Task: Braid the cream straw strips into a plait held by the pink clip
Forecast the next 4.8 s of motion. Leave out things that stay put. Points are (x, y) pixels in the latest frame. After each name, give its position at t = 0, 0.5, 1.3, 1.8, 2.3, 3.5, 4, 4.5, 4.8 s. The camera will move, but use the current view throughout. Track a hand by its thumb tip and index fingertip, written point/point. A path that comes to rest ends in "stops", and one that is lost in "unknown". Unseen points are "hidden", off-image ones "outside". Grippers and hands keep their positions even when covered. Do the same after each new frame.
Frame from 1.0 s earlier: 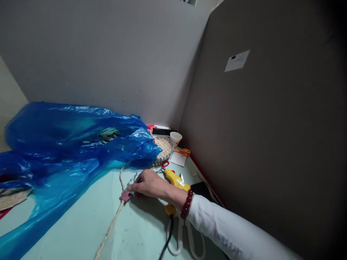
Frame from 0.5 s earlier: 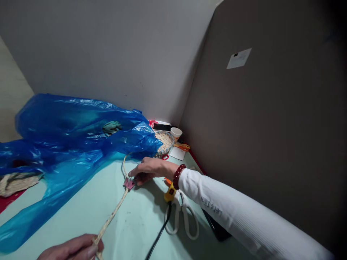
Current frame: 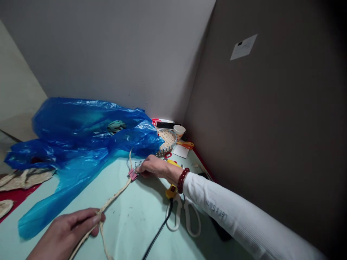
pink binder clip: (133, 175) (136, 171) (136, 172) (138, 172) (138, 172) (135, 176) (135, 167) (135, 179) (134, 185)
cream straw strips: hidden (108, 188) (127, 181) (129, 180) (130, 181) (133, 191) (134, 181) (132, 192) (131, 198)
right hand: (131, 165)/(139, 172) (136, 163)/(139, 167) (137, 166)/(143, 171) (137, 164)/(145, 171) (139, 167)/(146, 172) (138, 171)/(140, 169) (139, 163)/(135, 164) (141, 176)/(140, 178) (139, 182)/(140, 181)

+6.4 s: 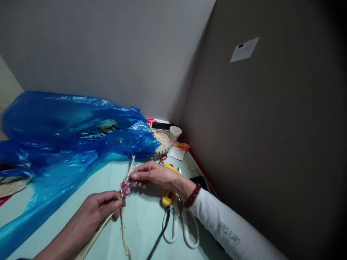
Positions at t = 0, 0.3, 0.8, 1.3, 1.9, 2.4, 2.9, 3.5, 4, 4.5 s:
pink binder clip: (125, 188) (125, 187) (122, 182) (126, 177) (126, 180) (128, 181) stops
cream straw strips: (121, 201) (120, 200) (117, 194) (120, 190) (121, 193) (123, 193) (121, 201) (122, 202) (124, 204) (127, 202)
left hand: (126, 198)/(118, 213) (127, 196)/(118, 211) (125, 191)/(116, 205) (128, 188)/(121, 201) (128, 190)/(120, 203) (131, 192)/(122, 204) (134, 206)/(125, 204) (128, 203)/(123, 206) (124, 201)/(121, 216) (121, 231)/(132, 218)
right hand: (128, 175)/(130, 183) (127, 180)/(135, 181) (136, 165)/(136, 167) (133, 161)/(136, 161) (132, 170)/(134, 170) (134, 171)/(137, 169) (129, 194)/(127, 200) (129, 198)/(124, 216) (130, 201)/(127, 217) (132, 202)/(137, 215)

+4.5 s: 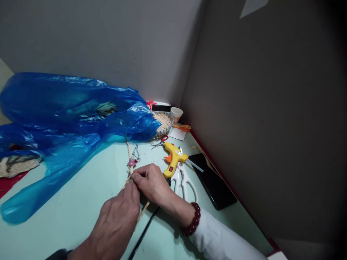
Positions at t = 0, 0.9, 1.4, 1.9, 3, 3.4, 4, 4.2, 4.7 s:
left hand: (128, 198)/(137, 189) (138, 171)/(136, 178) (136, 178)/(132, 186) (138, 174)/(129, 182) (136, 175)/(127, 185) (136, 181)/(123, 188) (132, 177)/(123, 196) (135, 181)/(133, 199) (142, 205)/(144, 202)
right hand: (135, 176)/(141, 185) (136, 176)/(131, 189) (139, 177)/(136, 185) (141, 177)/(138, 185) (131, 175)/(131, 176) (135, 178)/(137, 187) (135, 177)/(132, 187) (136, 177)/(136, 190) (135, 180)/(135, 190)

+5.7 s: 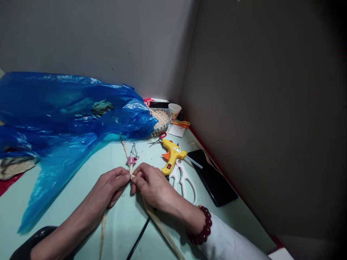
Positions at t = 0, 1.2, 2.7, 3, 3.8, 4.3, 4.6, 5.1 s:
cream straw strips: (131, 176) (127, 179) (125, 182) (127, 177) (131, 177) (130, 179) (128, 179) (125, 181)
left hand: (135, 175)/(128, 184) (131, 181)/(122, 189) (125, 180)/(120, 194) (128, 190)/(132, 199) (136, 179)/(134, 181) (133, 180)/(124, 189) (135, 181)/(123, 192) (134, 184)/(124, 192)
right hand: (136, 179)/(131, 181) (124, 209)/(124, 200) (130, 181)/(135, 192) (132, 180)/(141, 189) (133, 180)/(123, 191) (135, 182)/(133, 192) (134, 199)/(131, 197) (123, 192)/(125, 189)

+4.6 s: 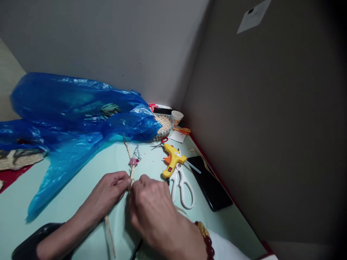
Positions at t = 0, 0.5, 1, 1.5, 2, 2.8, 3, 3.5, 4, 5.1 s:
left hand: (138, 180)/(125, 189) (137, 182)/(127, 189) (136, 184)/(129, 189) (131, 182)/(125, 196) (132, 188)/(126, 198) (132, 194)/(126, 206) (134, 177)/(131, 178) (140, 182)/(135, 180) (137, 182)/(132, 189) (128, 187)/(121, 207)
right hand: (136, 197)/(133, 195) (127, 188)/(128, 187) (129, 179)/(128, 186) (134, 180)/(130, 189) (134, 181)/(130, 189) (135, 185)/(134, 196) (134, 182)/(126, 190) (137, 186)/(130, 195) (130, 210)/(123, 200) (134, 183)/(131, 190)

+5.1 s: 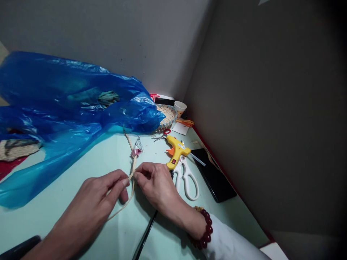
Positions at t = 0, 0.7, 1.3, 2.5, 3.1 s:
left hand: (131, 179)/(124, 199) (132, 178)/(129, 191) (142, 182)/(134, 183) (136, 184)/(126, 189) (136, 184)/(127, 192)
right hand: (137, 175)/(133, 182) (134, 177)/(131, 180) (137, 181)/(137, 173) (122, 212)/(120, 209) (131, 179)/(139, 190)

